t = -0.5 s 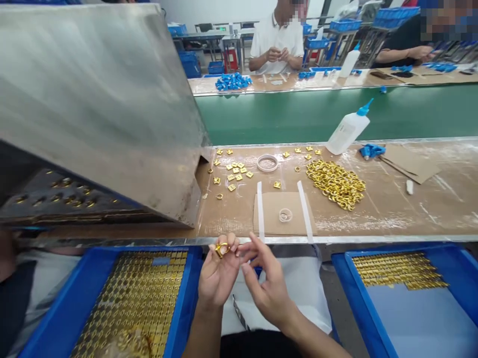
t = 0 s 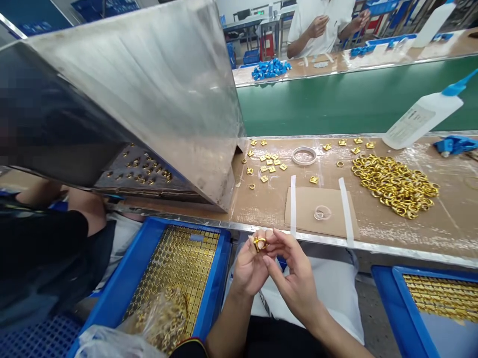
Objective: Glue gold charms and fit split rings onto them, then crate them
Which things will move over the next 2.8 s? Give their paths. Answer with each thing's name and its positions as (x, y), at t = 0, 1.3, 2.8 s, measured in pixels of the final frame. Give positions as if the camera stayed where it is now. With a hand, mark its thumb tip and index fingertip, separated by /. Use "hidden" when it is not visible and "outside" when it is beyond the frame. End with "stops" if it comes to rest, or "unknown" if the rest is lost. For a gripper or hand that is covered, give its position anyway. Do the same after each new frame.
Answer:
gold charm with ring: (259, 244) (288, 276) (309, 284)
left hand: (256, 235)/(259, 248) (287, 295)/(285, 272) (314, 289)/(310, 292)
right hand: (267, 255)/(271, 233) (287, 289)/(295, 248) (310, 299)/(312, 261)

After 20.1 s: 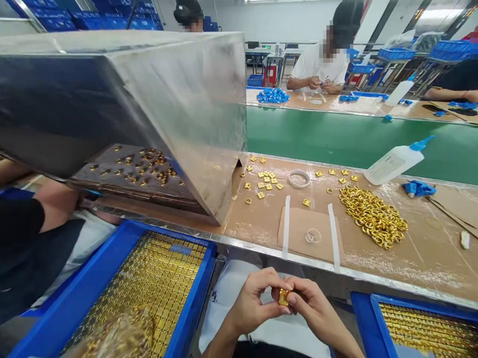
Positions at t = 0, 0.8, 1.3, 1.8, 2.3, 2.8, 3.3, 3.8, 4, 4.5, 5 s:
square gold charm: (284, 296) (308, 262) (303, 246) (305, 245) (303, 245) (303, 242) (304, 242) (306, 245) stops
thin glue applicator stick: hidden hidden (318, 235) (318, 232) (318, 233) (319, 230) (322, 231) (325, 241) (320, 245) stops
left hand: (294, 315)/(294, 293) (309, 268)/(309, 263) (305, 252)/(305, 246) (307, 250)/(308, 245) (307, 249)/(305, 245) (308, 247)/(306, 243) (308, 247)/(306, 242) (308, 249)/(309, 245) stops
right hand: (286, 292)/(287, 309) (317, 255)/(313, 270) (321, 234)/(316, 236) (322, 230)/(314, 230) (325, 230)/(317, 233) (326, 229)/(318, 233) (330, 229)/(322, 232) (337, 237)/(328, 241) (331, 243)/(323, 244) (326, 244)/(319, 244) (324, 245)/(317, 244)

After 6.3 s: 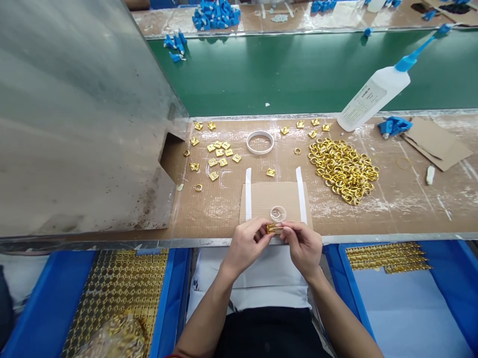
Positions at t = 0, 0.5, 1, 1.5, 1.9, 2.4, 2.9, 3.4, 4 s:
thin glue applicator stick: (279, 228) (280, 229) (279, 230) (280, 231) (280, 230) (289, 217) (279, 213) (283, 211) (285, 211)
left hand: (272, 232)/(275, 229) (272, 232)/(275, 229) (274, 233)/(275, 230) (274, 233)/(275, 230) (273, 233)/(275, 230) (269, 234)/(271, 226) (266, 234)/(265, 226) (270, 231)/(270, 224) (271, 230)/(274, 222)
right hand: (285, 227)/(279, 226) (286, 228)/(278, 228) (288, 229)/(278, 229) (288, 230)/(277, 230) (288, 230)/(278, 229) (301, 218)/(291, 219) (287, 212)/(276, 213) (293, 211)/(284, 212) (297, 210)/(289, 210)

